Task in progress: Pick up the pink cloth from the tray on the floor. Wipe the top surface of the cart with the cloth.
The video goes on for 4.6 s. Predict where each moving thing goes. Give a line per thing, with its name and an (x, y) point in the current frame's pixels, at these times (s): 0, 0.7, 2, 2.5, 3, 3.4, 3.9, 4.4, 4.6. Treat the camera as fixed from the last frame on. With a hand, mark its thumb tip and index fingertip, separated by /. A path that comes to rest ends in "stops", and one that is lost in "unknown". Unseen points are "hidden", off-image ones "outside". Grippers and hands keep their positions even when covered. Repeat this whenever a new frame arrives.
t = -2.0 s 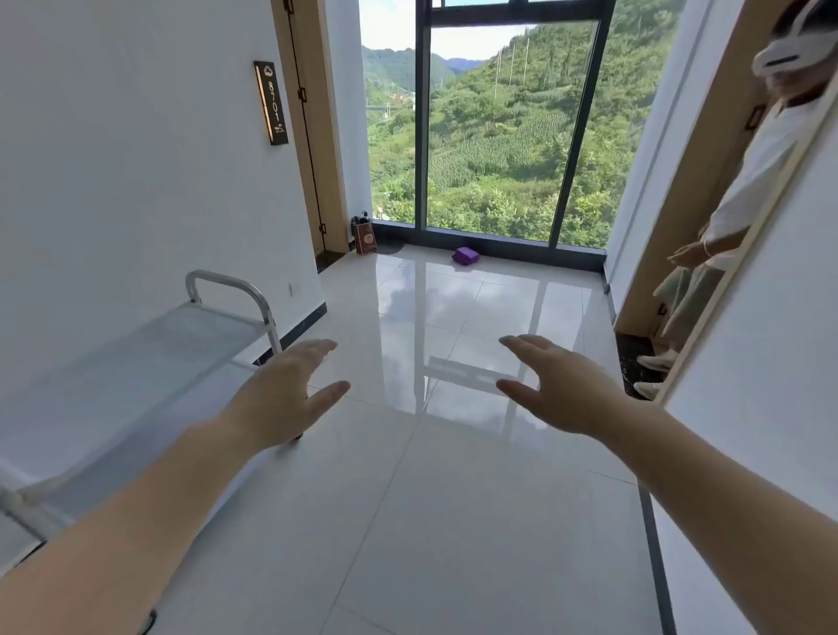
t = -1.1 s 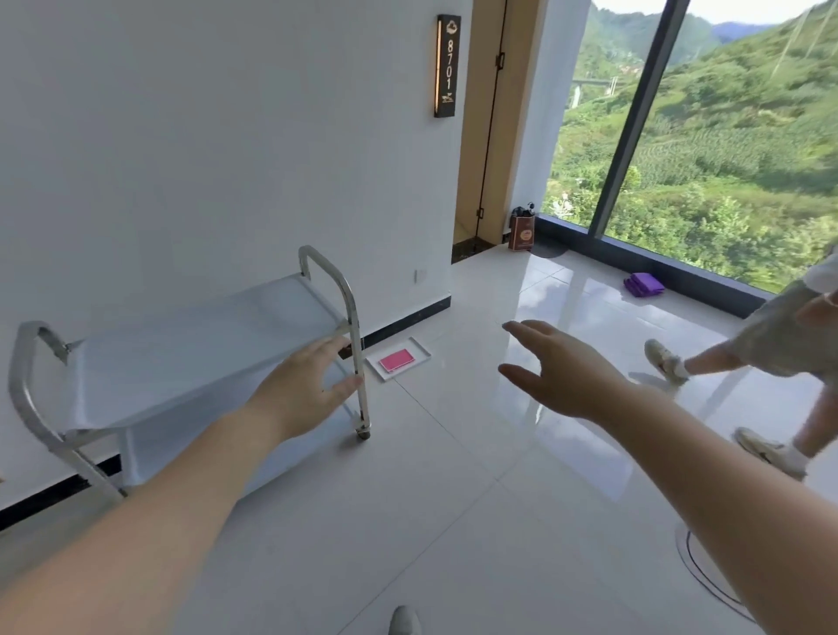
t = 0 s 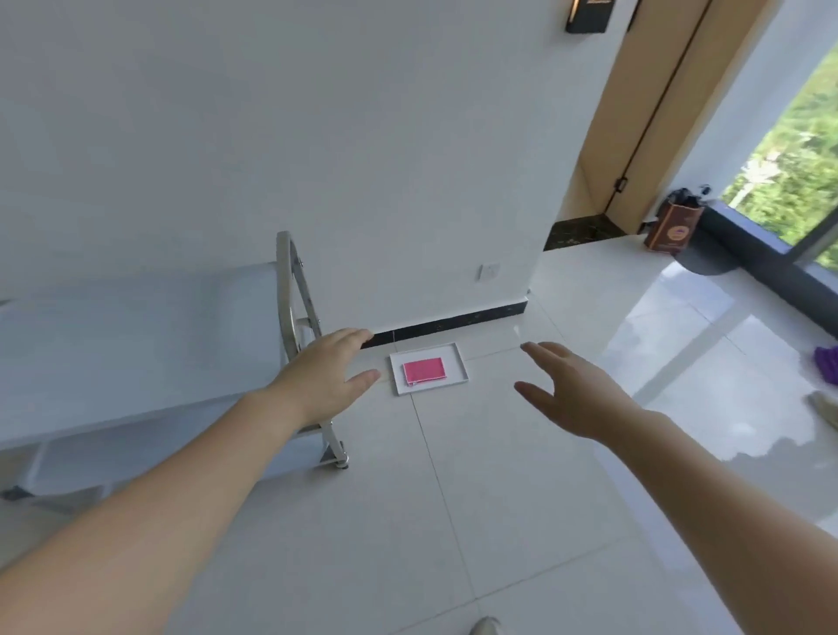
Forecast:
pink cloth with white trim: (424, 371) (424, 371) (424, 371) (424, 371) (421, 368) (416, 330) (386, 238) (369, 135) (359, 128)
left hand: (378, 367)/(371, 327) (412, 264)/(399, 248) (422, 311)/(413, 307) (412, 371)/(405, 365) (412, 369)/(406, 363) (409, 337)/(402, 331) (377, 246)/(369, 240) (355, 141)/(345, 123) (351, 137)/(341, 114)
right hand: (517, 382)/(523, 338) (489, 256)/(483, 238) (461, 300)/(452, 297) (444, 367)/(436, 364) (437, 363)/(438, 365) (420, 323)/(418, 329) (399, 221)/(394, 226) (395, 87)/(392, 91) (390, 74)/(384, 75)

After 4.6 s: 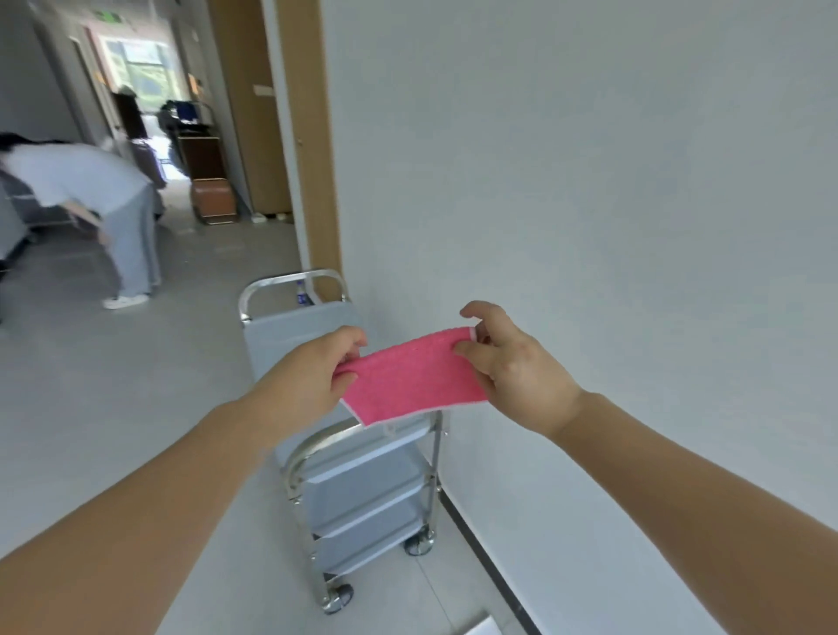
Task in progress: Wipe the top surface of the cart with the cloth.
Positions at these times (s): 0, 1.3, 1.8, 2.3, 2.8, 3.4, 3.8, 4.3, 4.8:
pink cloth with white trim: (414, 376) (263, 295) (322, 289) (298, 344) (309, 416) (315, 422) (305, 424) (300, 426) (361, 423)
left hand: (354, 373)/(362, 348) (214, 282)/(237, 272) (288, 274)/(304, 270) (290, 324)/(303, 328) (290, 375)/(303, 379) (280, 395)/(298, 391) (283, 390)/(302, 396) stops
right hand: (484, 358)/(467, 352) (299, 287)/(290, 283) (350, 286)/(348, 286) (317, 358)/(316, 362) (294, 447)/(296, 448) (303, 424)/(317, 412) (294, 427)/(313, 417) (291, 430)/(311, 420) (364, 418)/(385, 414)

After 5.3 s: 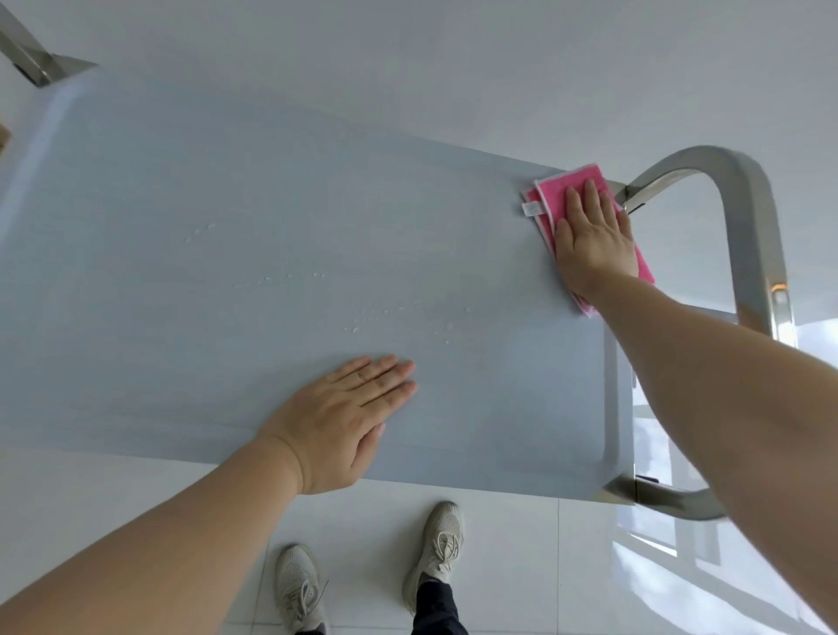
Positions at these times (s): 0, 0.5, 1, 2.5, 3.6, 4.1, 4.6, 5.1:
pink cloth with white trim: (589, 237) (549, 343) (490, 414) (487, 243) (371, 412) (389, 313) (431, 198) (375, 224)
left hand: (378, 419)/(405, 382) (377, 417)/(405, 382) (373, 414)/(385, 381) (359, 409)/(378, 375) (224, 387)/(247, 348) (224, 386)/(258, 348) (228, 390)/(258, 348) (216, 387)/(253, 346)
right hand: (562, 219)/(572, 186) (514, 334)/(525, 291) (459, 432)/(451, 377) (452, 235)/(457, 193) (336, 436)/(330, 377) (356, 321)/(347, 274) (397, 189)/(402, 148) (335, 218)/(335, 176)

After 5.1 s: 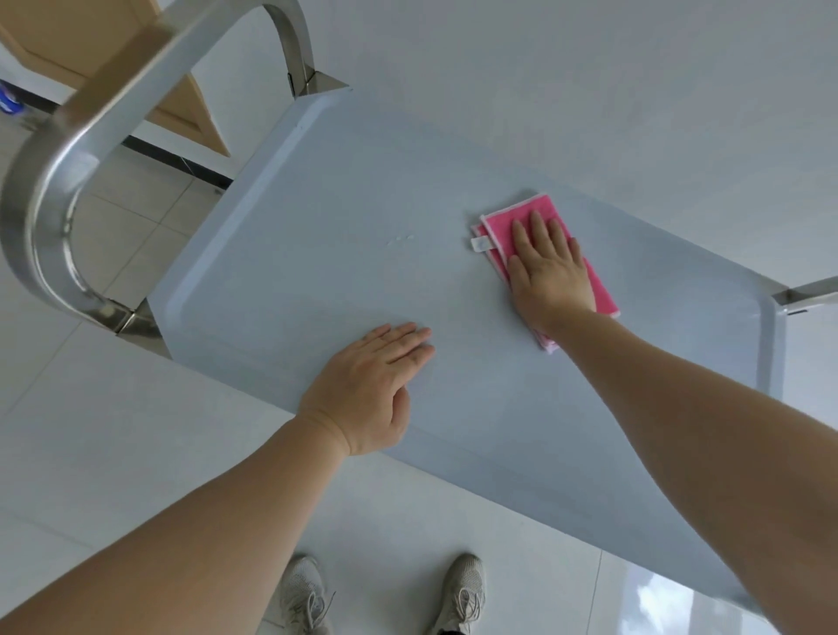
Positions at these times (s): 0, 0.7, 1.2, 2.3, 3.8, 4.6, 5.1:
pink cloth with white trim: (545, 268) (481, 411) (477, 408) (501, 232) (351, 349) (414, 189) (357, 127)
left hand: (399, 381)/(424, 351) (398, 369)/(418, 335) (262, 317)/(282, 293) (264, 313)/(293, 290) (254, 302)/(274, 266) (253, 306)/(275, 272) (252, 306)/(274, 258)
right hand: (511, 255)/(517, 218) (439, 404)/(449, 353) (438, 401)/(446, 349) (469, 227)/(468, 189) (309, 355)/(317, 303) (379, 181)/(380, 144) (313, 114)/(313, 79)

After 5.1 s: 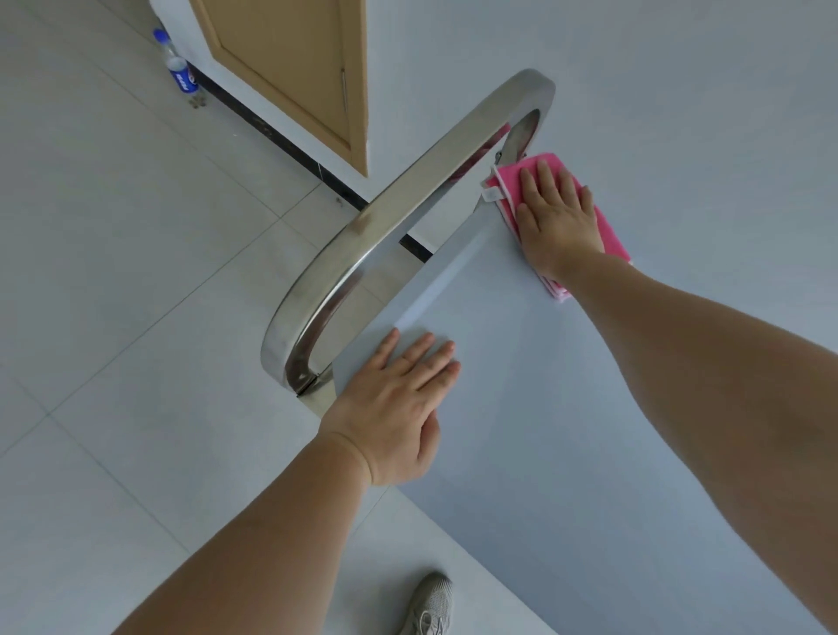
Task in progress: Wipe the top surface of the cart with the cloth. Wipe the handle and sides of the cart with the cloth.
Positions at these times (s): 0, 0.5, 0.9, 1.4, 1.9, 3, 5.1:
pink cloth with white trim: (559, 225) (533, 239) (486, 304) (474, 326) (396, 421) outside (529, 626)
left hand: (435, 408)/(456, 352) (438, 409)/(454, 358) (430, 413)/(421, 402) (325, 482)/(313, 489) (256, 579)/(243, 591) outside (522, 613)/outside
right hand: (521, 205)/(526, 166) (493, 230)/(494, 189) (443, 304)/(441, 255) (428, 322)/(433, 267) (335, 420)/(346, 355) outside outside

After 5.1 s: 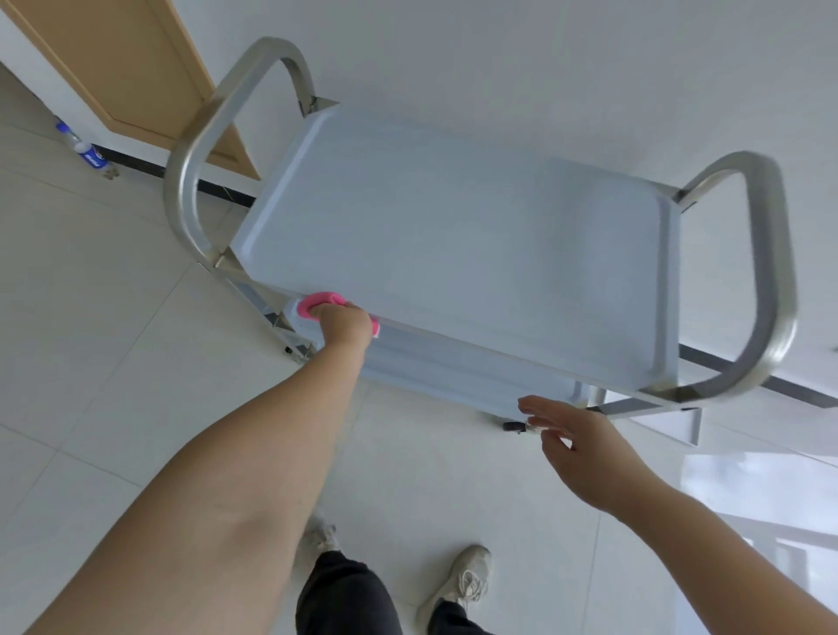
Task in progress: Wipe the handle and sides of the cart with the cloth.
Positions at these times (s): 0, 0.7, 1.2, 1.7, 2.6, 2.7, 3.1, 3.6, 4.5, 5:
pink cloth with white trim: (335, 313) hidden hidden (652, 372) outside (812, 381) (747, 367) (773, 316) (753, 274) (753, 255)
right hand: (549, 436)/(515, 405) (612, 429)/(576, 403) (749, 459)/(709, 439) (815, 479)/(768, 455) outside outside (806, 396)/(786, 396) (828, 333)/(814, 314) (764, 255)/(782, 246) (745, 261)/(808, 224)

